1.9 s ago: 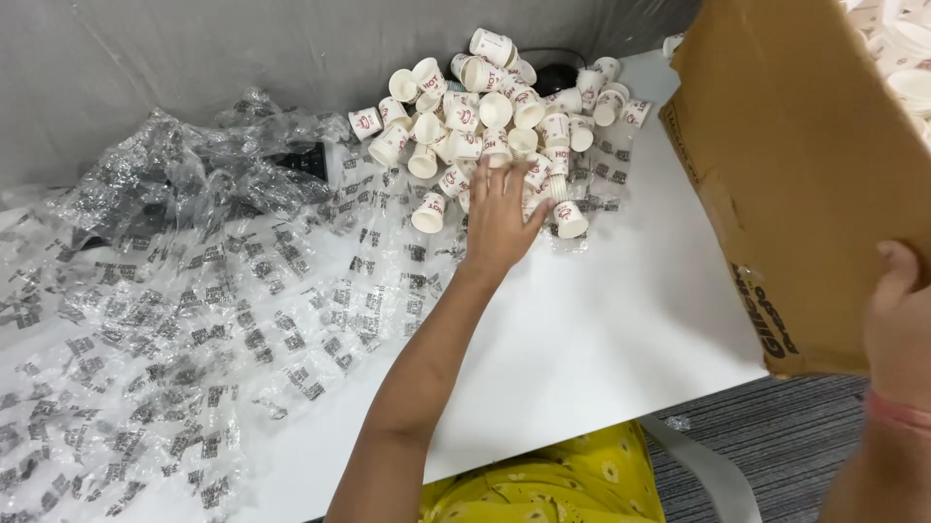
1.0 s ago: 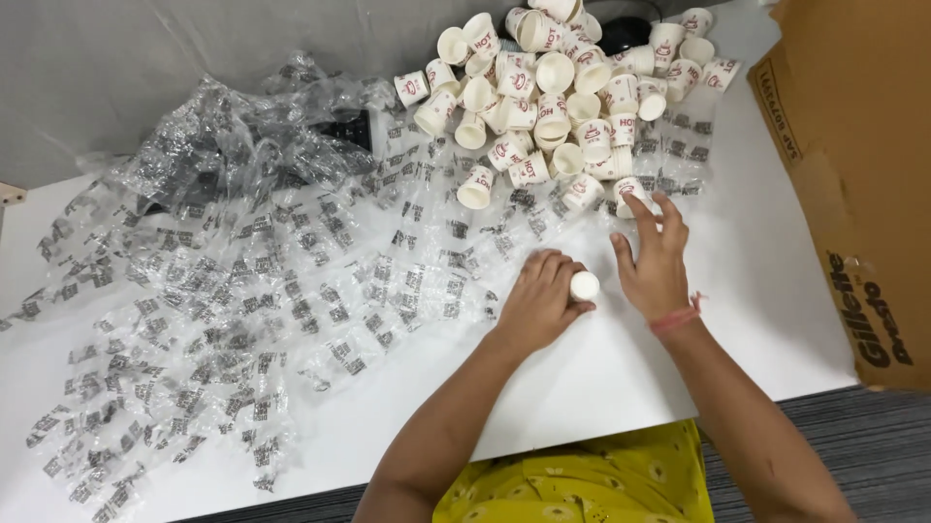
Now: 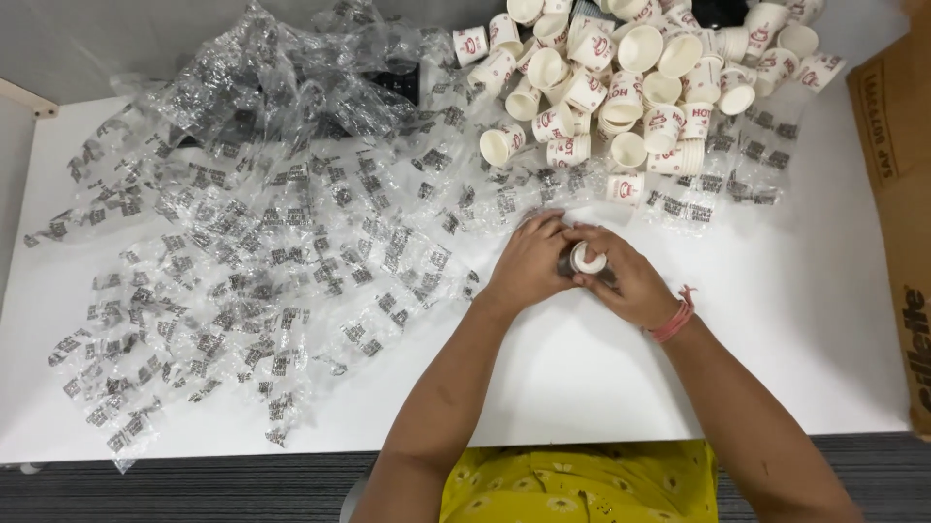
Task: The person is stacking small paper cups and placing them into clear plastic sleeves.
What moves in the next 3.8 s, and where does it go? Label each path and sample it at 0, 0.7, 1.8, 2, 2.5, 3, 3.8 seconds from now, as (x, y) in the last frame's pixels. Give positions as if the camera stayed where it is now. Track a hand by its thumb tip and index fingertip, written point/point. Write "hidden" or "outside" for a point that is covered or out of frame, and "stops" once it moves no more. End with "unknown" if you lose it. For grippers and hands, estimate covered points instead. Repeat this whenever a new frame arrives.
upside-down paper cup stack: (585, 263) (585, 249) (585, 249) (585, 249) (585, 249) (583, 245) (581, 239)
short bunch of nested paper cups: (676, 157) (676, 157) (676, 157) (676, 157) (686, 150) (569, 223) (552, 211)
left hand: (583, 283)/(578, 235) (592, 286)/(584, 242) (596, 276)/(584, 226) (596, 273)/(587, 228) (604, 280)/(582, 212) (584, 255)/(569, 200) (560, 238)/(544, 191)
right hand: (574, 279)/(589, 259) (610, 208)/(610, 173) (614, 234)/(615, 208) (700, 177)/(724, 142) (679, 178)/(729, 139) (598, 245)/(601, 211) (569, 263)/(584, 195)

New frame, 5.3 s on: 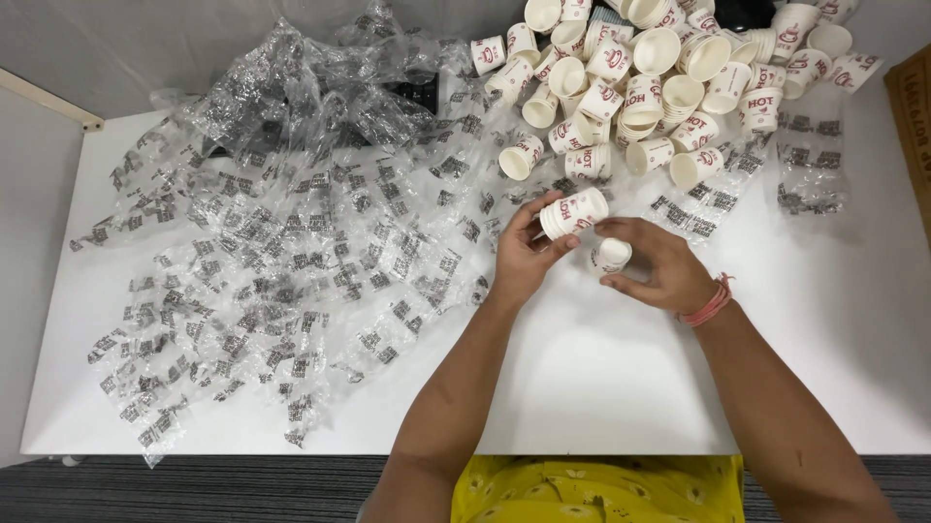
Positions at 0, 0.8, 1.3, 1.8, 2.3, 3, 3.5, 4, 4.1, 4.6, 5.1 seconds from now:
upside-down paper cup stack: (611, 256) (611, 256) (611, 256) (611, 256) (611, 256) (611, 256) (586, 255) (571, 259) stops
short bunch of nested paper cups: (573, 214) (573, 217) (546, 202) (600, 246) (543, 212) (606, 251) hidden hidden hidden hidden hidden
nested white paper cups: (521, 157) (521, 157) (521, 157) (521, 157) (521, 157) (521, 157) (521, 157) (521, 177) (509, 173) (556, 206) (626, 238)
short bunch of nested paper cups: (588, 161) (588, 161) (588, 161) (588, 161) (588, 161) (588, 161) (588, 161) (557, 188) (549, 205) (545, 203) (541, 201)
left hand: (574, 237)/(555, 194) (573, 242)/(557, 193) (561, 231)/(540, 187) (598, 276)/(589, 211) (559, 229)/(535, 196) (611, 285)/(580, 256) (527, 200)/(522, 182) (514, 196)/(517, 182) (503, 193)/(494, 179) (546, 235)/(545, 221) (590, 263)/(596, 257)
right hand: (607, 276)/(602, 231) (611, 266)/(608, 217) (681, 239)/(691, 201) (608, 276)/(622, 218) (611, 276)/(593, 233) (602, 274)/(616, 238) (601, 275)/(597, 245) (591, 274)/(594, 241) (594, 268)/(599, 236) (602, 266)/(618, 220) (613, 265)/(623, 227)

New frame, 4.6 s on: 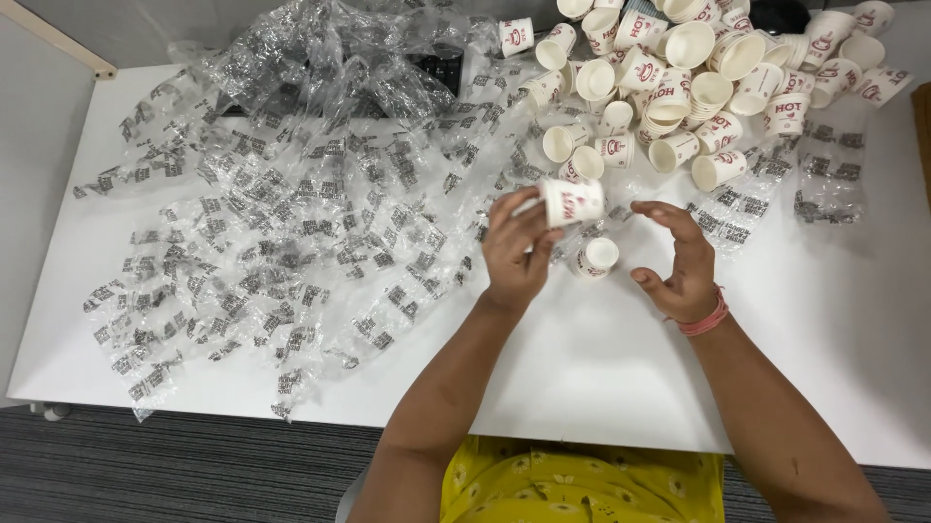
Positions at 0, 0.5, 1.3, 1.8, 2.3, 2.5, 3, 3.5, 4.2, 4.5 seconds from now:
upside-down paper cup stack: (596, 257) (596, 257) (596, 257) (596, 257) (596, 257) (605, 268) (609, 260) (602, 250) (573, 225) (633, 211)
nested white paper cups: (572, 202) (639, 241) (571, 188) (618, 245) (637, 236) (629, 244) hidden hidden hidden hidden
short bunch of nested paper cups: (563, 197) (561, 195) (561, 195) (561, 195) (561, 195) (561, 195) (543, 183) (546, 189) (527, 206) (543, 210)
left hand: (565, 230)/(566, 215) (606, 262)/(612, 257) (547, 205)/(554, 207) (600, 272)/(598, 254) (600, 290)/(615, 212) (598, 292)/(615, 211) (554, 211)/(561, 195) (554, 223)/(545, 166) (516, 208)/(521, 174) (552, 215)/(549, 192)
right hand: (620, 267)/(641, 221) (628, 267)/(644, 229) (583, 278)/(578, 250) (613, 265)/(631, 224) (635, 254)/(649, 216) (626, 256)/(637, 223) (595, 279)/(627, 251) (594, 268)/(609, 242) (581, 245)/(587, 209) (618, 234)/(643, 193)

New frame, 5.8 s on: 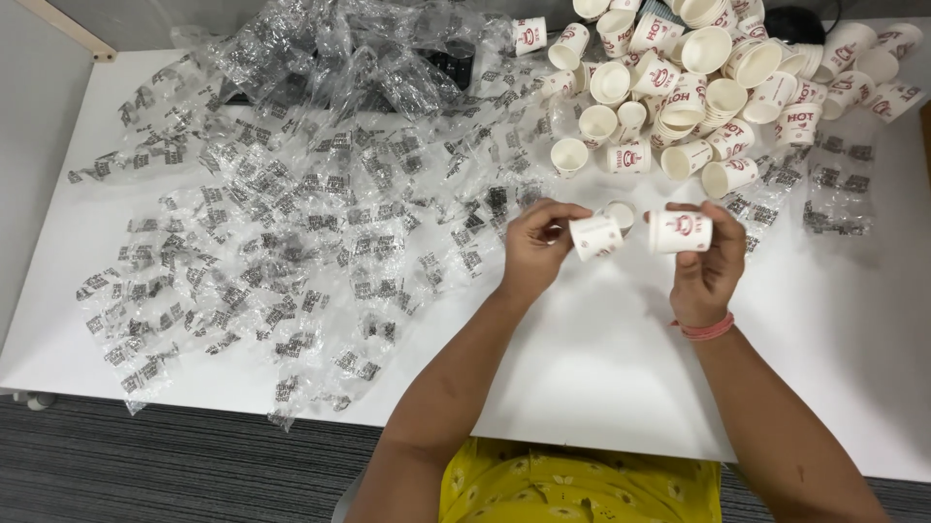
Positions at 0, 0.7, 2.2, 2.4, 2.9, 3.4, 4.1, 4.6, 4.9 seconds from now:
upside-down paper cup stack: (617, 221) (617, 221) (617, 221) (614, 226) (609, 235) (622, 231) (620, 241) (629, 237) (614, 244)
short bunch of nested paper cups: (596, 235) (543, 199) (591, 226) (612, 246) (617, 226) hidden hidden hidden hidden
white paper cup with red print: (569, 155) (569, 155) (569, 155) (569, 155) (569, 155) (618, 183) (629, 233) hidden hidden
nested white paper cups: (628, 157) (628, 157) (628, 157) (628, 157) (628, 157) (628, 157) (628, 157) (628, 157) (680, 164)
left hand: (571, 227)/(578, 210) (536, 201)/(529, 189) (570, 220)/(564, 219) (587, 234)/(582, 230) (566, 190)/(567, 158) (585, 211)/(584, 204) (625, 256)/(585, 171) (640, 263)/(622, 190) (591, 216)/(592, 170)
right hand: (684, 256)/(705, 210) (681, 238)/(721, 198) (613, 252)/(619, 196) (615, 263)/(638, 201) (608, 244)/(611, 199) (625, 252)/(666, 196) (619, 246)/(601, 212) (642, 196)/(633, 163) (684, 184)/(695, 165)

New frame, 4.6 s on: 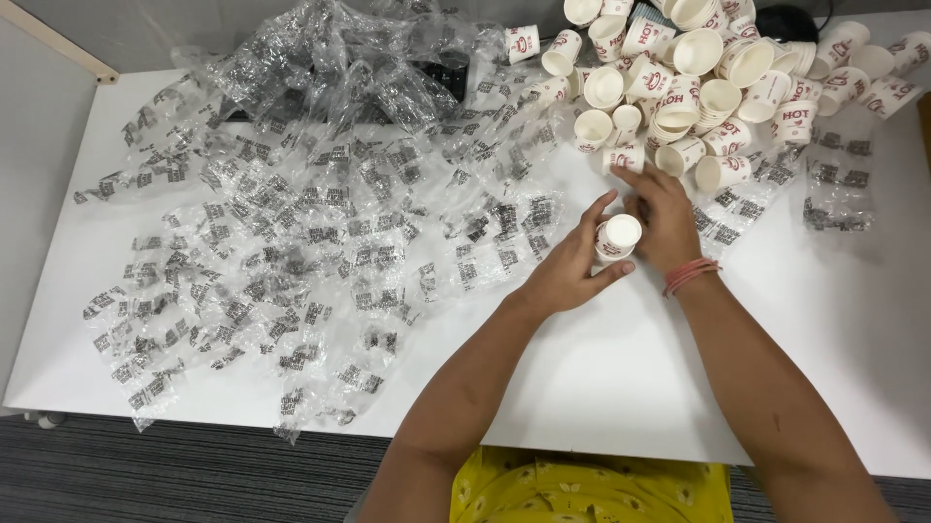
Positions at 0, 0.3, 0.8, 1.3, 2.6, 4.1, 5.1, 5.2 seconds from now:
upside-down paper cup stack: (617, 238) (599, 246) (599, 246) (599, 246) (599, 246) (619, 237) stops
nested white paper cups: (624, 158) (661, 166) (619, 224) (626, 220) (607, 237) hidden hidden hidden
white paper cup with red print: (722, 171) (722, 171) (722, 171) (722, 171) (722, 171) (691, 194) hidden hidden
left hand: (632, 264)/(612, 192) (580, 219)/(581, 174) (604, 241)/(607, 225) (612, 253)/(602, 244) (577, 221)/(580, 237) (622, 261)/(620, 216) stops
right hand: (633, 198)/(622, 165) (672, 184)/(682, 165) (639, 234)/(637, 205) (623, 250)/(623, 198) (590, 272)/(612, 212) (706, 205)/(681, 163) (701, 183)/(706, 166) (687, 188)/(693, 160)

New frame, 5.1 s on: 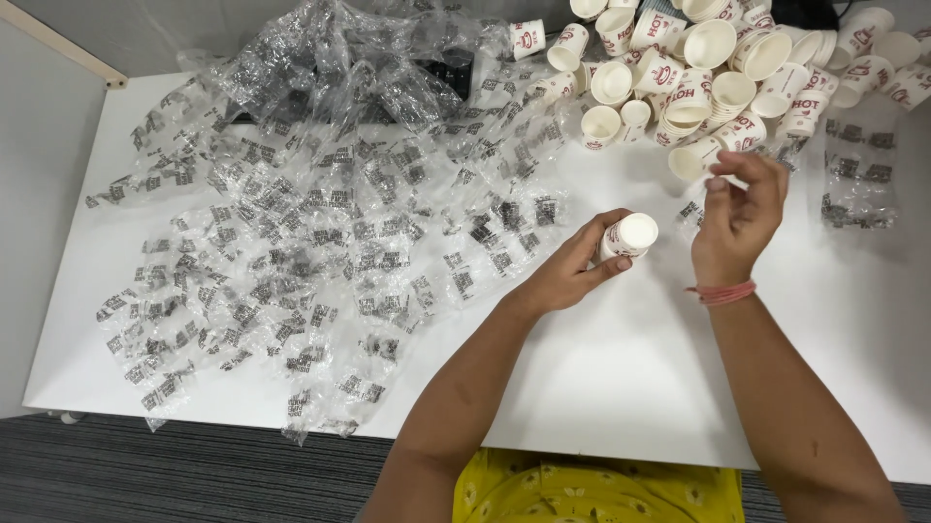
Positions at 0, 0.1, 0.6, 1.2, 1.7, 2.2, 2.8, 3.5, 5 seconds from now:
white paper cup with red print: (694, 158) (694, 158) (683, 189) (648, 246) hidden hidden hidden hidden hidden
white paper cup with red print: (740, 132) (740, 132) (740, 132) (740, 132) (724, 137) (710, 200) (660, 261) hidden hidden
clear printed plastic sleeve: (695, 214) (710, 204) (748, 179) (731, 203) (693, 231) (688, 281) (686, 299) stops
left hand: (631, 261)/(626, 213) (632, 261)/(628, 215) (633, 262)/(630, 216) (619, 265)/(619, 212) (639, 270)/(633, 220) (634, 271)/(630, 218) (639, 273)/(637, 219) (634, 271)/(624, 218) (605, 269)/(559, 188)
right hand: (714, 180)/(718, 162) (699, 184)/(706, 154) (650, 215)/(659, 199) (623, 245)/(612, 228) (709, 175)/(721, 130) (721, 157)/(730, 145) (649, 286)/(654, 244) (666, 265)/(631, 201) (632, 227)/(628, 216)

